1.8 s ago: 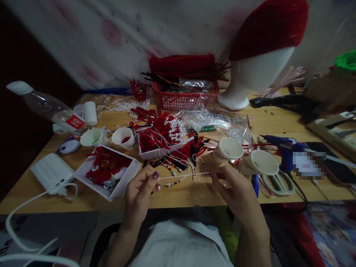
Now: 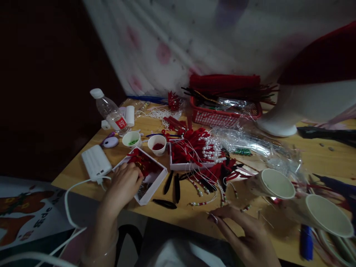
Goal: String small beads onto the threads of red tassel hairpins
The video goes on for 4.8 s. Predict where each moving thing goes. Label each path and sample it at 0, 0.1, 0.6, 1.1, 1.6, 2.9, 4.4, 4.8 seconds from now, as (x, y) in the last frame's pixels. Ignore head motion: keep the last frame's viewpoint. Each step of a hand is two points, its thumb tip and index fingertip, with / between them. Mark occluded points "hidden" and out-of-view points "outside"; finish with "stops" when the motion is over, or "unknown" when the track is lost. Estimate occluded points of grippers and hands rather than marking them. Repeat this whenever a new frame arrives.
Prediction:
white beading thread: (210, 214) (213, 214) (222, 219) (224, 218) (221, 214) (223, 216) (224, 218) (227, 219)
small metal bead cap: hidden hidden (191, 196) (218, 210) (217, 210) (220, 212) hidden hidden
left hand: (140, 174)/(140, 180) (140, 171)/(141, 176) (194, 181)/(188, 204) (219, 194)/(206, 217) (223, 194)/(210, 215) (219, 200)/(214, 223) (220, 212)/(219, 224) (229, 218)/(222, 220)
right hand: (216, 218)/(211, 219) (218, 219)/(214, 219) (229, 225)/(228, 229) (232, 231)/(230, 231) (229, 226)/(228, 229) (231, 224)/(228, 225) (236, 227)/(230, 227) (236, 226)/(230, 224)

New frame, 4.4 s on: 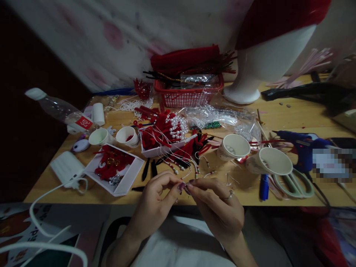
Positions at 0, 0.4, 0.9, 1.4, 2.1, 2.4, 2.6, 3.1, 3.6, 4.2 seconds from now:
left hand: (181, 182)/(182, 191) (187, 184)/(185, 187) (185, 181)/(181, 187) (184, 180)/(180, 182) (184, 179)/(181, 177) (184, 182)/(180, 179) (185, 183)/(181, 180) (188, 184)/(183, 182) (189, 187)/(184, 186) (186, 188)/(184, 193)
right hand: (194, 190)/(186, 191) (196, 189)/(186, 189) (196, 189)/(188, 191) (192, 189)/(187, 190) (190, 190)/(187, 190) (192, 190)/(188, 192) (191, 190)/(189, 193) (192, 190)/(191, 195) stops

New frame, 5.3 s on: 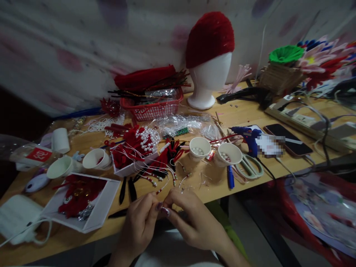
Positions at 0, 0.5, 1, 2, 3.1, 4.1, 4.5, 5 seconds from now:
white beading thread: (161, 207) (164, 206) (180, 186) (190, 182) (190, 180) (163, 181) (162, 184) (163, 185)
white pearl bead: hidden hidden hidden hidden (185, 129) (155, 183) (157, 184) (159, 184)
left hand: (156, 202)/(159, 216) (160, 202)/(161, 215) (145, 175)/(148, 188) (187, 134)/(189, 135) (181, 130)/(184, 131) (152, 173)/(156, 191) (155, 174)/(158, 191) (156, 174)/(159, 191)
right hand: (165, 211)/(164, 217) (169, 212)/(168, 218) (190, 171)/(188, 173) (202, 176)/(199, 181) (198, 174)/(194, 178) (163, 188)/(165, 199) stops

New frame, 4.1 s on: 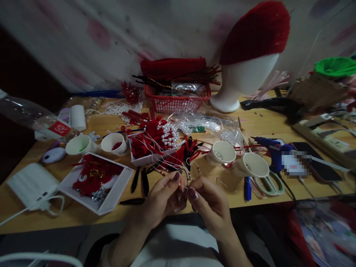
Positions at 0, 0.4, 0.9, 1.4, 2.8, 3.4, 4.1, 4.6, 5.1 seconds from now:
white beading thread: (189, 182) (188, 185) (188, 186) (186, 186) (184, 188) (184, 190) (180, 196) (179, 185) (195, 185)
left hand: (183, 173)/(180, 190) (185, 174)/(180, 190) (185, 174)/(181, 191) (185, 176)/(180, 194) (186, 181)/(176, 203) (185, 181)/(176, 198) (176, 184)/(172, 195) (153, 180)/(149, 185) (171, 192)/(169, 201)
right hand: (189, 189)/(189, 201) (189, 190)/(187, 201) (188, 190)/(187, 201) (187, 191)/(185, 202) (186, 195)/(184, 202) (186, 192)/(181, 192) (187, 201)/(186, 202) (208, 187)/(206, 189) (218, 190)/(215, 186)

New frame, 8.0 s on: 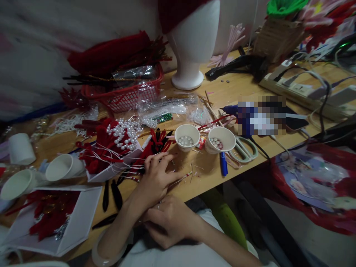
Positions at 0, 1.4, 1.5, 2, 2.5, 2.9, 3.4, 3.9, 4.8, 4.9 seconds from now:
white beading thread: hidden hidden hidden hidden (140, 221) (135, 206) (130, 205) (126, 203) (118, 208) (118, 210)
left hand: (172, 173)/(184, 175) (172, 176)/(180, 179) (172, 176)/(180, 179) (170, 175)/(176, 180) (74, 199)/(79, 190) (74, 210)/(83, 207) (82, 197)/(93, 197) (77, 201)/(91, 198) (91, 205)/(109, 220) (95, 203)/(111, 221)

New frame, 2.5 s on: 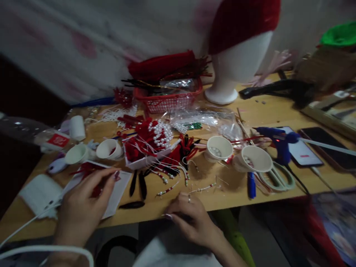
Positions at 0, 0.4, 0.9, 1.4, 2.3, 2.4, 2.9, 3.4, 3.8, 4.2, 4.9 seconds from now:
white beading thread: (166, 215) (161, 200) (157, 197) (153, 195) (156, 195) (156, 196) (157, 195) (156, 194) (157, 195) (159, 196) (162, 182)
small silver bead cap: hidden hidden hidden hidden (143, 192) (146, 191) (155, 190) (156, 191) (156, 193) hidden hidden
left hand: (118, 177)/(122, 171) (107, 187)/(113, 187) (115, 178)/(122, 181) (111, 180)/(121, 181) (138, 185)/(145, 203) (141, 185)/(147, 205) (153, 186)/(155, 205) (153, 187)/(155, 206) (154, 188)/(156, 206) (156, 187)/(156, 208) (134, 179)/(138, 199)
right hand: (169, 214)/(165, 218) (165, 201)/(159, 202) unknown

